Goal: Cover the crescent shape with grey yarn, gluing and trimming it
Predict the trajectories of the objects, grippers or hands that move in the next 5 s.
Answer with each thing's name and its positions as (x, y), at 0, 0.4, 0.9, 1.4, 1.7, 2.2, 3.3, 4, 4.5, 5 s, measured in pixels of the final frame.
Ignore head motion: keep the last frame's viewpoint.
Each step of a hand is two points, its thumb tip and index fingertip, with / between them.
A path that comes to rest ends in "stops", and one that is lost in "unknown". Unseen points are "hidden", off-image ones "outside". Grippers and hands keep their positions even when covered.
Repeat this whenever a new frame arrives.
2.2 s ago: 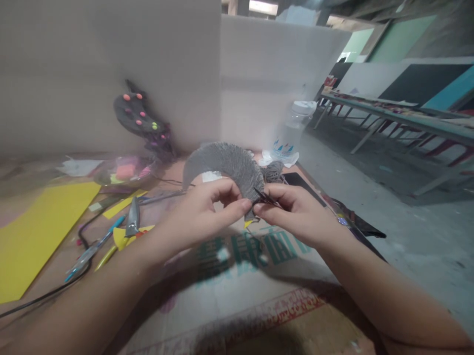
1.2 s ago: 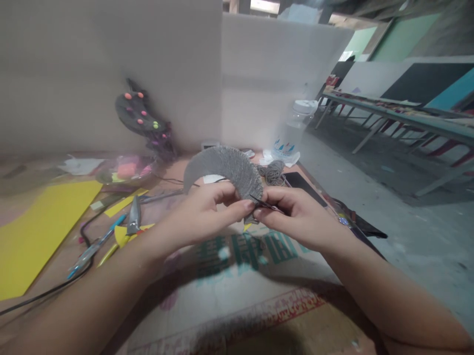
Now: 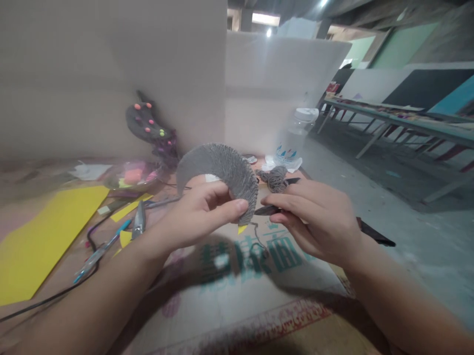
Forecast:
grey yarn-wrapped crescent: (225, 164) (229, 166) (231, 168) (228, 164) (230, 165) (231, 165) (228, 164) (233, 169) (236, 172) (236, 172)
pink thread snips with black blades: (270, 211) (269, 211) (269, 214) (267, 213) (267, 213) (268, 213) (281, 200) (275, 207) (274, 212) (274, 208)
left hand: (246, 203)/(225, 219) (248, 202)/(229, 222) (252, 206)/(231, 223) (252, 205)/(230, 221) (253, 206)/(234, 222) (253, 205)/(233, 222) (250, 203)/(236, 216) (250, 197)/(238, 222) stops
right hand: (273, 216)/(262, 205) (271, 216)/(263, 206) (272, 217)/(264, 210) (272, 219)/(262, 209) (270, 220)/(262, 209) (271, 216)/(262, 210) (262, 204)/(271, 218) (254, 214)/(263, 225) (253, 224)/(258, 230) unknown

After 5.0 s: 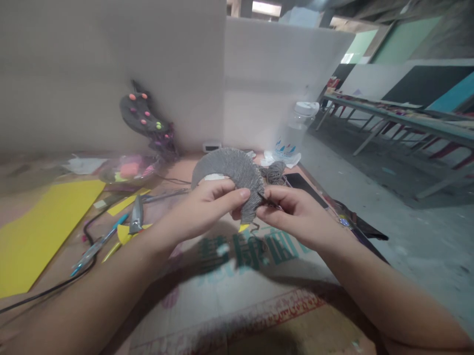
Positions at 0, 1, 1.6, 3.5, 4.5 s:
grey yarn-wrapped crescent: (235, 166) (232, 165) (228, 174) (201, 178) (202, 180)
pink thread snips with black blades: (273, 202) (274, 194) hidden (222, 207) (222, 207)
blue hot glue gun: hidden hidden (246, 168) hidden (253, 207)
left hand: (249, 192)/(234, 215) (248, 201)/(235, 216) (247, 197)/(242, 201) (208, 187)/(207, 196) (213, 193)/(211, 194)

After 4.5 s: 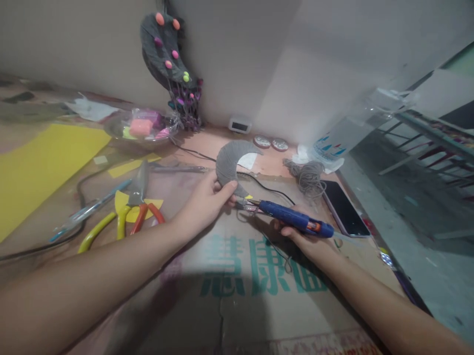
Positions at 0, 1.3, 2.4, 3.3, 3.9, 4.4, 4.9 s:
blue hot glue gun: (293, 219) (290, 218) (290, 218) (291, 217) (292, 216) (303, 200) (291, 169)
right hand: (276, 228)/(281, 228) (273, 223)/(284, 226) (272, 223)/(284, 227) (275, 221)/(284, 226) (277, 220)/(288, 226) (290, 203)/(288, 211) (286, 175)/(286, 175)

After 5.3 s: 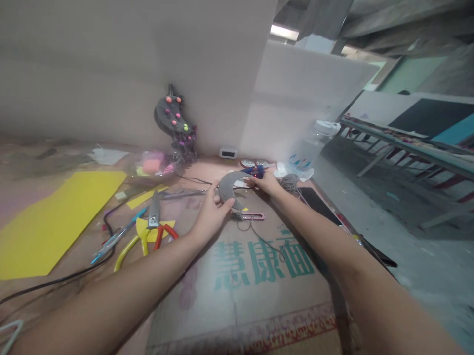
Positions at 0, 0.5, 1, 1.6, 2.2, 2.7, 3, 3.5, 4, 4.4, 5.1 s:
grey yarn-wrapped crescent: (227, 184) (227, 185) (234, 192) (237, 192) (238, 192) (236, 192) stops
left hand: (236, 198)/(225, 183) (235, 198)/(232, 194) (247, 220)/(241, 203) (249, 222)/(242, 208) (239, 208)/(241, 208) (237, 203)/(239, 210) (235, 202)/(240, 208) (238, 204)/(238, 209) (240, 205)/(239, 207) (248, 215)/(236, 205) (247, 218)/(238, 211)
right hand: (249, 177)/(252, 179) (260, 204)/(256, 201) (257, 219)/(250, 221) (263, 210)/(258, 213) (260, 212)/(252, 209) (251, 223)/(248, 224) (252, 221)/(249, 223) (252, 222)/(249, 217) (254, 219)/(253, 217) (254, 219)/(254, 217) (260, 214)/(258, 220)

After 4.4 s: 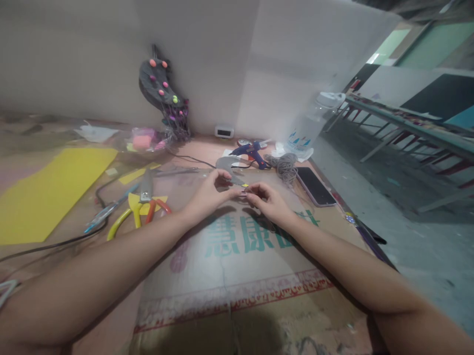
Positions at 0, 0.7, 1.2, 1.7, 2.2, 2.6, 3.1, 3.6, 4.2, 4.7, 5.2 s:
grey yarn-wrapped crescent: (225, 166) (227, 165) (229, 163) (231, 164) (230, 165) (224, 161) (228, 161) (229, 166) (234, 176) (228, 201) (227, 197)
pink thread snips with black blades: (243, 195) (243, 195) (243, 195) (243, 195) (243, 195) (243, 195) (243, 195) (243, 195) (243, 195) (243, 195) (289, 157)
left hand: (240, 191)/(229, 181) (239, 194)/(230, 186) (242, 195)/(229, 188) (241, 196)/(229, 190) (225, 179)/(229, 190) (221, 176)/(228, 183) (230, 181)/(232, 189) (237, 187)/(233, 183) (230, 182)/(229, 182) (232, 183)/(232, 182) (233, 187)/(233, 185)
right hand: (246, 195)/(247, 193) (253, 190)/(251, 196) (252, 190)/(251, 195) (251, 192)/(249, 197) (249, 193)/(245, 195) (252, 192)/(249, 197) (251, 191)/(250, 197) (249, 192)/(247, 198) (256, 189)/(251, 187) (251, 194)/(246, 190) (289, 167)/(283, 164)

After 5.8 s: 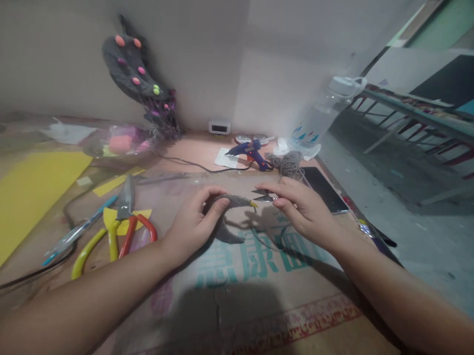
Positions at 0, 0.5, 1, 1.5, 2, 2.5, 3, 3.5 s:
grey yarn-wrapped crescent: (221, 211) (221, 211) (222, 213) (222, 212) (233, 210) (248, 179) (240, 176) (236, 174)
pink thread snips with black blades: (268, 196) (265, 200) (264, 203) (271, 189) (254, 199) (251, 199) stops
left hand: (224, 200)/(226, 197) (224, 201)/(227, 198) (225, 202)/(228, 199) (224, 202)/(227, 199) (230, 220)/(237, 217) (231, 215)/(235, 210) (229, 200)/(226, 196) (230, 200)/(224, 196)
right hand: (274, 199)/(256, 187) (270, 204)/(255, 195) (267, 206)/(254, 197) (273, 193)/(261, 185) (267, 190)/(264, 201) (265, 202)/(249, 202) (246, 220)/(249, 219) (248, 214)/(253, 215)

